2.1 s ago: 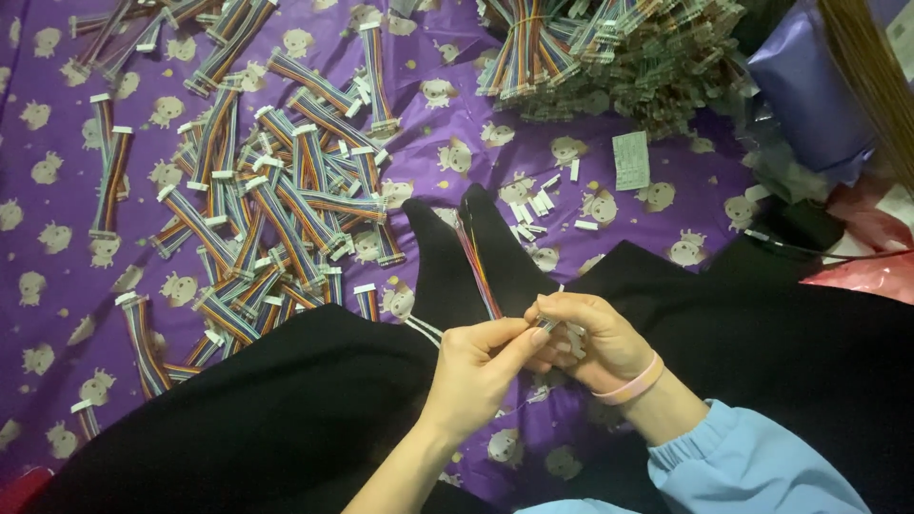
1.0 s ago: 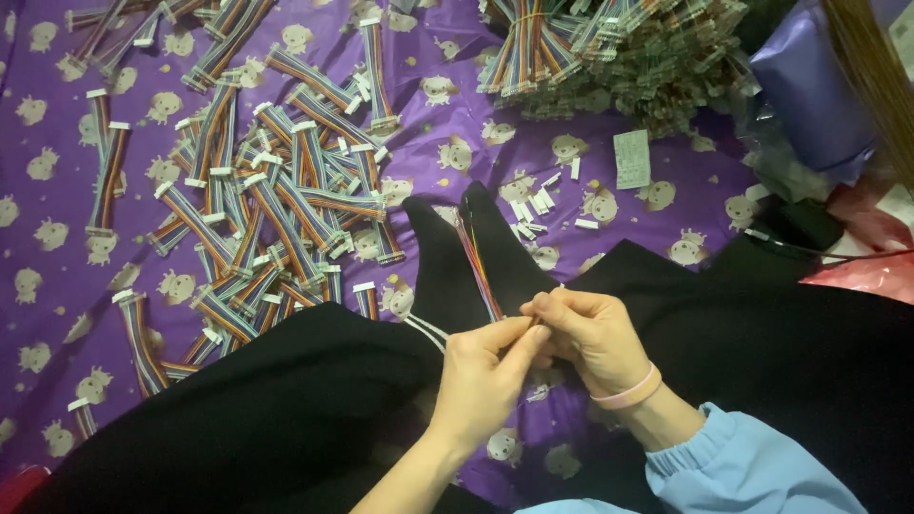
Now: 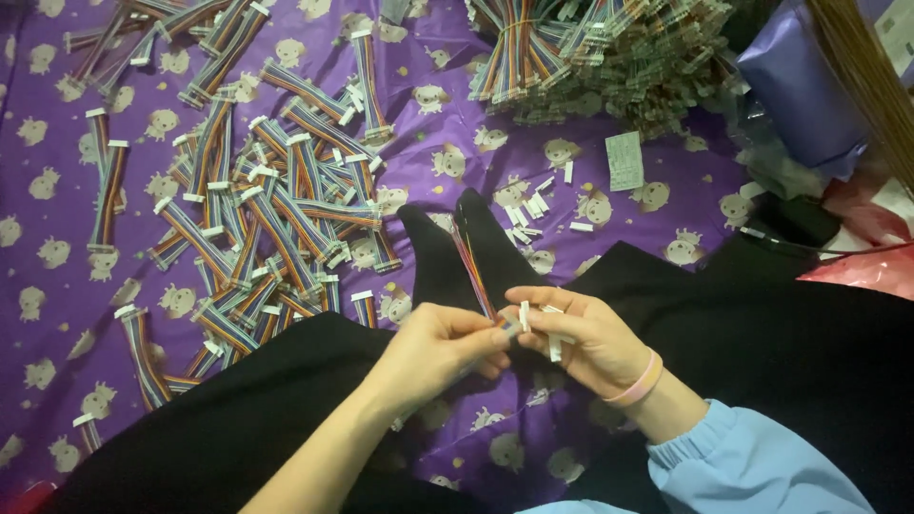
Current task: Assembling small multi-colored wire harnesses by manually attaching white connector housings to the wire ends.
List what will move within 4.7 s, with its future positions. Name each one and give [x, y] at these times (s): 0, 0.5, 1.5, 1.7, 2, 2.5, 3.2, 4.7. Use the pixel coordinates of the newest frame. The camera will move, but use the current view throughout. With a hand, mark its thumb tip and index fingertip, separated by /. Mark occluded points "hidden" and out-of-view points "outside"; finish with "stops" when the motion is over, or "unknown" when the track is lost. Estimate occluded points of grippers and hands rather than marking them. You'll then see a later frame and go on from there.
rainbow ribbon wire harness: [460, 371] [468, 383] [453, 387] [451, 387] [451, 384] [451, 377] [451, 367] [454, 357]
handful of white connector housings: [557, 340] [556, 367] [567, 356] [563, 337] [559, 329] [553, 333] [556, 330] [559, 323]
white connector housing: [524, 316] [512, 331] [519, 340] [515, 340] [513, 340] [509, 340] [509, 340] [516, 334]
left hand: [507, 339]/[509, 344] [521, 357]/[528, 354] [505, 366]/[503, 373] [502, 365]/[498, 374] [499, 364]/[495, 374] [497, 357]/[493, 371] [486, 344]/[491, 354] [486, 342]/[494, 338]
right hand: [525, 317]/[510, 294] [522, 345]/[511, 335] [529, 346]/[515, 334] [523, 347]/[510, 333] [522, 346]/[511, 332] [514, 343]/[507, 333] [511, 344]/[507, 334] [518, 337]/[511, 328]

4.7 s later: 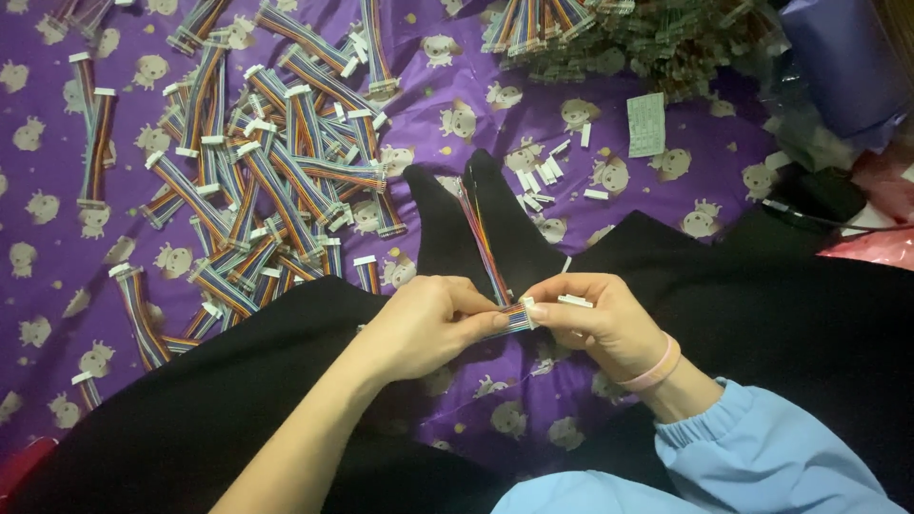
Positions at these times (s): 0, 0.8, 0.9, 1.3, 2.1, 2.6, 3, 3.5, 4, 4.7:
rainbow ribbon wire harness: [464, 333] [438, 321] [439, 316] [447, 318] [463, 317] [457, 317] [454, 321] [304, 161] [242, 244] [242, 244]
handful of white connector housings: [576, 301] [567, 295] [565, 291] [570, 294] [568, 290] [563, 289] [555, 286] hidden hidden hidden
white connector housing: [530, 311] [521, 299] [520, 294] [522, 299] [524, 293] [517, 291] [511, 289] [382, 240] [196, 169] [196, 169]
left hand: [499, 319]/[506, 314] [504, 309]/[495, 316] [505, 309]/[499, 313] [501, 320]/[492, 325] [496, 315]/[494, 324] [504, 317]/[494, 327] [506, 320]/[490, 330] [316, 190]/[313, 176] [29, 221]/outside outside
right hand: [531, 314]/[524, 304] [530, 303]/[519, 296] [528, 303]/[517, 295] [537, 300]/[522, 294] [526, 291]/[521, 286] [521, 293]/[518, 284] [517, 290]/[512, 286] [538, 281]/[520, 300] [503, 303]/[514, 304] [512, 288]/[522, 293]

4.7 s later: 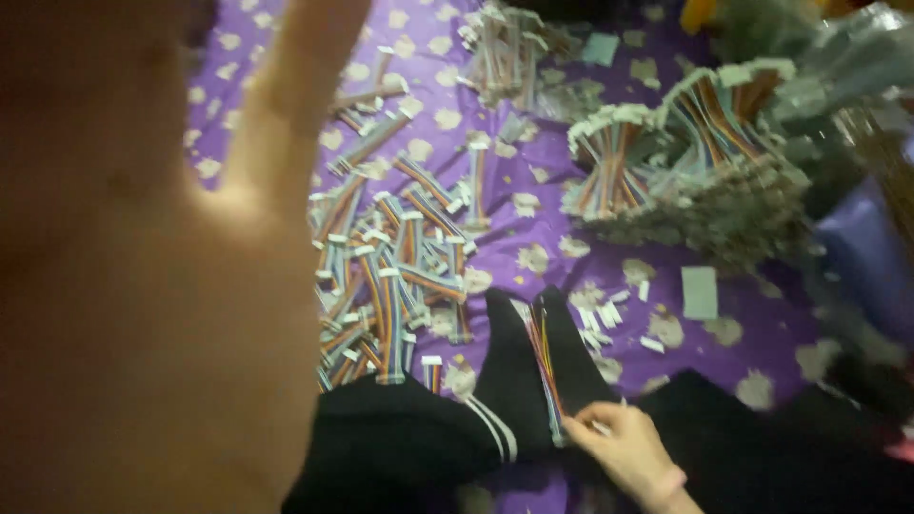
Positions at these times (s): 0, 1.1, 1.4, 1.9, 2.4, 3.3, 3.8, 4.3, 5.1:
rainbow ribbon wire harness: [548, 374] [568, 387] [578, 400] [572, 395] [565, 400] [553, 494] [551, 506] [538, 497] [551, 501]
handful of white connector housings: hidden hidden [618, 500] hidden hidden hidden [624, 441] [623, 445] [621, 454]
left hand: [366, 138]/[376, 117] [578, 430]/[598, 425] [582, 445]/[576, 449] [589, 450]/[605, 453] [570, 419]/[588, 438] [588, 454]/[597, 469] [588, 468]/[597, 478] [588, 444]/[596, 458] [595, 448]/[602, 459]
right hand: [567, 428]/[574, 437] [597, 455]/[591, 468] [593, 460]/[572, 483] [585, 472]/[575, 500] [575, 480]/[562, 498] [594, 435]/[577, 437] [588, 444]/[579, 449] [595, 426]/[575, 426] [598, 414]/[576, 432]

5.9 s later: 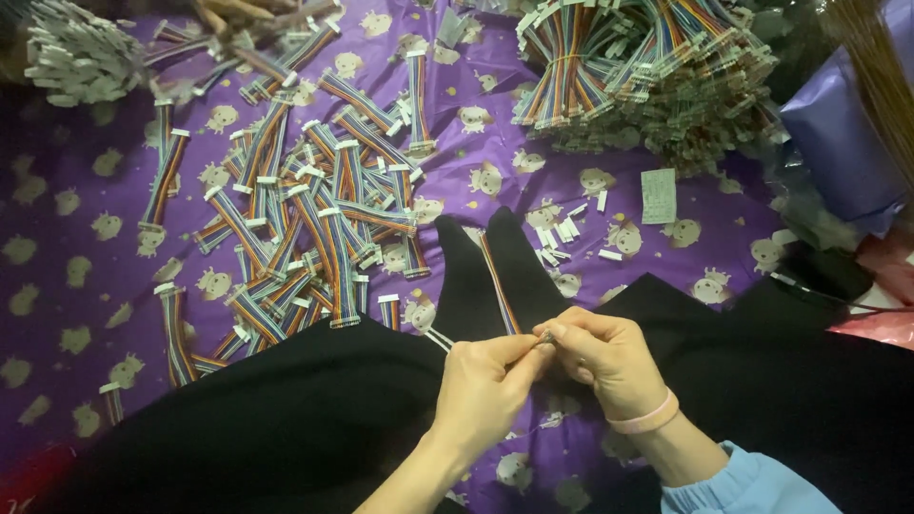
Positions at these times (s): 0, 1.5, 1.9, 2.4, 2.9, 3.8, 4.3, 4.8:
rainbow ribbon wire harness: [537, 351] [534, 343] [509, 351] [497, 396] [485, 397] [479, 396] [479, 393] [481, 382]
handful of white connector housings: hidden [584, 352] [568, 352] [581, 370] [594, 389] [585, 373] [580, 367] [573, 363]
white connector housing: hidden hidden [550, 329] [548, 365] [546, 368] [536, 368] [532, 364] [527, 359]
left hand: [541, 352]/[547, 359] [539, 339]/[554, 344] [529, 347]/[542, 355] [544, 386]/[554, 391] [532, 387]/[527, 404] [520, 384]/[510, 404] stops
right hand: [556, 331]/[540, 336] [572, 306]/[538, 310] [563, 338]/[539, 315] [556, 365]/[532, 364] [556, 367]/[537, 360] [548, 371]/[529, 359] [545, 367]/[527, 358] [536, 370]/[523, 361]

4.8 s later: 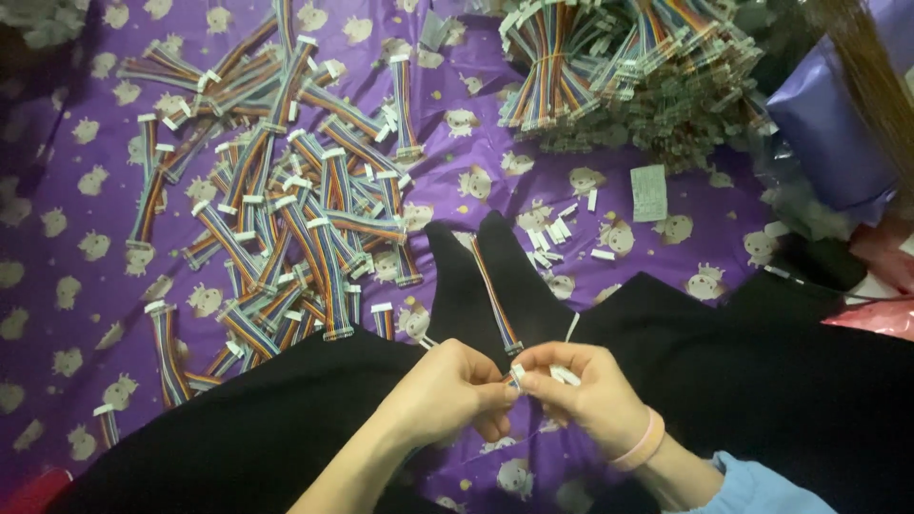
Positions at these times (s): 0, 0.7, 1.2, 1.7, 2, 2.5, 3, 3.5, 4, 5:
rainbow ribbon wire harness: [471, 400] [467, 396] [465, 397] [444, 392] [447, 387] [443, 393] [441, 392] [445, 390] [303, 296] [303, 296]
rainbow ribbon wire harness: [493, 297] [493, 297] [493, 297] [493, 297] [493, 297] [493, 297] [493, 297] [493, 297] [510, 305] [491, 291]
handful of white connector housings: [564, 376] [557, 380] [557, 379] [558, 368] [561, 366] [556, 367] [554, 368] [553, 357] hidden hidden
white connector housing: [517, 374] [513, 380] [513, 379] [520, 364] [521, 364] [517, 366] [513, 371] [511, 359] [301, 240] [301, 240]
left hand: [509, 398]/[503, 418] [502, 396]/[490, 413] [499, 395]/[489, 414] [501, 381]/[488, 395] [500, 392]/[483, 404] [497, 390]/[487, 396] [503, 391]/[490, 405] [494, 380]/[496, 394] [462, 354]/[462, 338] [525, 366]/[548, 356]
right hand: [528, 384]/[515, 375] [520, 388]/[508, 377] [523, 389]/[510, 381] [526, 370]/[516, 359] [528, 371]/[515, 361] [523, 373]/[512, 361] [521, 375]/[509, 364] [520, 360]/[507, 354] [531, 341]/[531, 352] [540, 378]/[526, 394]

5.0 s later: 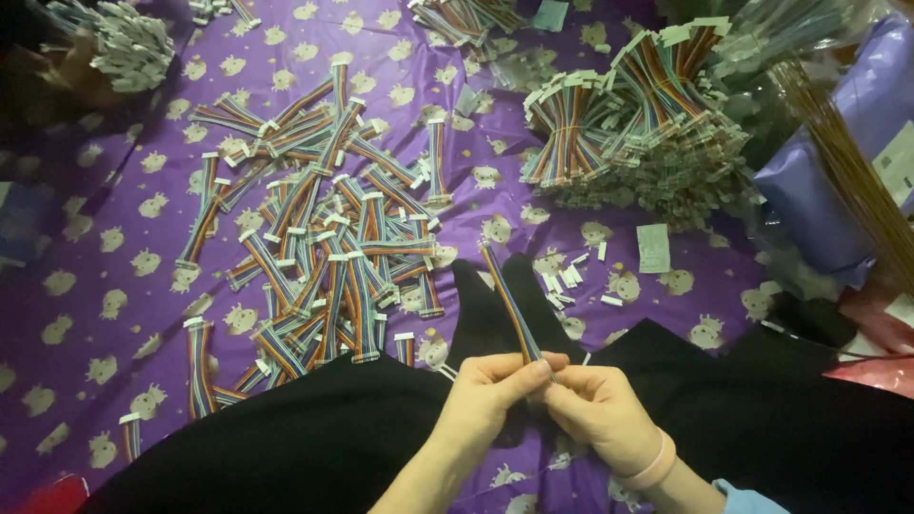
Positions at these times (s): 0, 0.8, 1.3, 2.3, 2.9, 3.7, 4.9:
rainbow ribbon wire harness: [513, 310] [509, 384] [526, 449] [496, 444] [499, 451] [483, 432] [477, 411]
white connector housing: hidden hidden hidden [570, 369] [570, 380] [571, 396] [558, 381]
left hand: [543, 372]/[561, 369] [502, 332]/[523, 335] [562, 396]/[579, 411] [545, 391]/[555, 412] [557, 423]/[561, 447] [557, 414]/[549, 437] [545, 400]/[539, 417]
right hand: [552, 393]/[539, 407] [556, 438]/[532, 436] [567, 361]/[550, 383] [589, 374]/[549, 344] [563, 413]/[542, 417] [586, 398]/[562, 391] [570, 385]/[552, 379]

